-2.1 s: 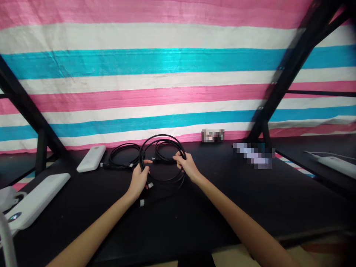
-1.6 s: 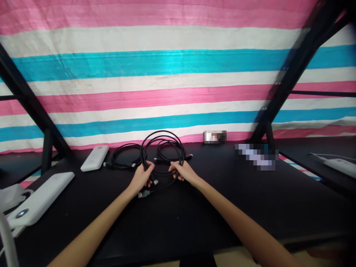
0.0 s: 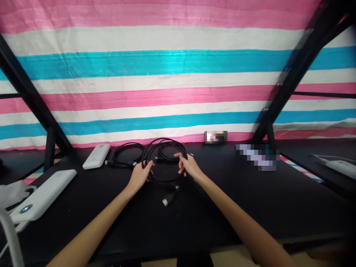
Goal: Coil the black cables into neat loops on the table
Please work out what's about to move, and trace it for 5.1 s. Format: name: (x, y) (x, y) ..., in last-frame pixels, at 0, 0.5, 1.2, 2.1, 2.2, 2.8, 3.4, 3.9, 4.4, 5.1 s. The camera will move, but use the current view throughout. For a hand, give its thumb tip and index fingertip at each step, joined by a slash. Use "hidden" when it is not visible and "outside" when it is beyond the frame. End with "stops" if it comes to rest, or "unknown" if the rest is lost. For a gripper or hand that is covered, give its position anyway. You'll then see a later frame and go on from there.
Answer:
black cable: (165, 162) (165, 171) (169, 179) (166, 186) (166, 187) (166, 188) (163, 171) (172, 159) (164, 155) (171, 182)
left hand: (154, 161)/(154, 166) (151, 159)/(152, 152) (156, 166)/(155, 165) (155, 166)/(158, 159) (155, 167)/(159, 161) (157, 166)/(159, 163) (146, 155)/(144, 156) (165, 166)/(165, 166) (152, 155)/(153, 165) (159, 164)/(151, 179)
right hand: (179, 156)/(174, 156) (174, 162)/(172, 158) (175, 161)/(177, 166) (172, 167)/(170, 167) (171, 169)/(167, 162) (171, 168)/(167, 165) (172, 159)/(169, 163) (187, 144)/(184, 148) (174, 158)/(172, 157) (171, 161)/(172, 158)

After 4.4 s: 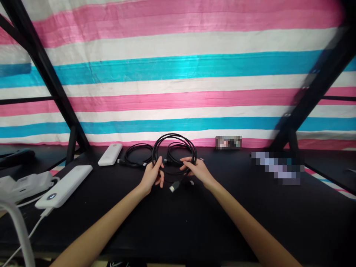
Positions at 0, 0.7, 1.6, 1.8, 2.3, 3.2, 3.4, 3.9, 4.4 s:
black cable: (174, 158) (180, 185) (170, 174) (170, 171) (175, 165) (180, 152) stops
left hand: (163, 157)/(163, 167) (169, 167)/(160, 180) (156, 158)/(155, 158) (157, 158)/(155, 161) (168, 166)/(166, 168) (171, 152)/(169, 151) (169, 154)/(166, 150) (167, 154)/(164, 149) (168, 159)/(170, 155)
right hand: (184, 161)/(181, 160) (181, 164)/(182, 161) (180, 175)/(182, 181) (181, 173)/(183, 180) (190, 157)/(191, 163) (193, 154)/(197, 154) (193, 155)/(197, 154) (197, 154)/(200, 155) (202, 154)/(201, 150)

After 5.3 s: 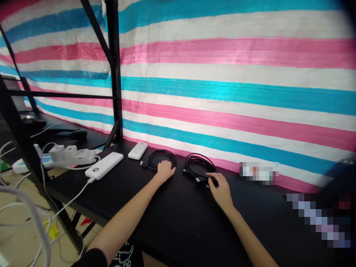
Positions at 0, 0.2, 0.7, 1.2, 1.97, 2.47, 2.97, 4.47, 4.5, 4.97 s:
black cable: (162, 160) (161, 158) (186, 162) (198, 174) (197, 184) (193, 181) (186, 179) (177, 163) (177, 164) (173, 176)
left hand: (175, 167)/(171, 167) (175, 166)/(173, 166) (201, 182)/(198, 181) (209, 200)/(203, 195) (190, 169)/(188, 157) (176, 159)/(179, 160) (167, 154)/(168, 156) (156, 157)/(160, 161) (156, 157)/(160, 161) (157, 165)/(160, 166)
right hand: (209, 178)/(206, 174) (211, 177)/(207, 175) (223, 168)/(209, 163) (224, 168)/(213, 163) (210, 176)/(207, 173) (215, 172)/(208, 171) (211, 175)/(207, 172) (196, 183)/(195, 182) (197, 184)/(195, 182) (193, 182)/(190, 180)

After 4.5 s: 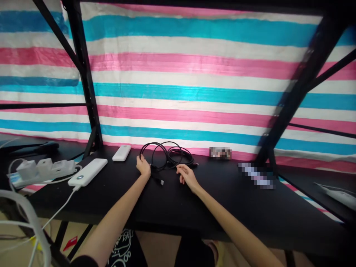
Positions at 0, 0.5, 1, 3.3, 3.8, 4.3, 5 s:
black cable: (161, 157) (158, 167) (160, 187) (246, 210) (176, 186) (147, 168) (165, 174)
left hand: (142, 155)/(145, 158) (143, 159)/(146, 160) (144, 173)/(147, 177) (210, 220)/(214, 215) (119, 171)/(127, 181) (77, 168)/(83, 175) (89, 163)/(94, 175)
right hand: (178, 169)/(176, 168) (175, 168)/(173, 168) (170, 188)/(167, 186) unknown

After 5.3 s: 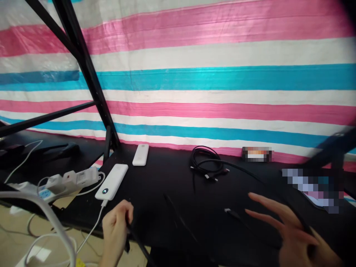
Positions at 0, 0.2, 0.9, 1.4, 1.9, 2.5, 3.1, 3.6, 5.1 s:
black cable: (206, 215) (206, 223) (219, 265) outside (223, 221) (206, 187) (202, 202) (217, 181) (212, 205)
left hand: (122, 202)/(126, 223) (141, 201)/(140, 217) (188, 239)/(169, 220) (195, 262)/(192, 262) (194, 193)/(176, 211) (193, 170)/(191, 175) (196, 181)/(190, 183) (194, 179)/(187, 170) (195, 180)/(200, 196)
right hand: (290, 223)/(263, 202) (269, 223)/(241, 205) outside/(215, 243) outside (253, 222)/(235, 224) (223, 188)/(218, 193) (215, 189)/(221, 199) (230, 190)/(236, 211) (228, 191)/(228, 182)

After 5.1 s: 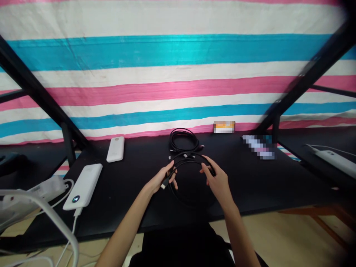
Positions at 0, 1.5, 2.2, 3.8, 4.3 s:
black cable: (191, 179) (174, 170) (176, 168) (184, 145) (186, 136)
left hand: (173, 161)/(179, 174) (161, 159)/(152, 169) (164, 164)/(155, 177) (183, 147)/(186, 156) (185, 137)/(189, 145)
right hand: (203, 164)/(203, 156) (184, 161)/(191, 172) (188, 161)/(192, 171) (194, 137)/(191, 135) (196, 140)/(194, 137)

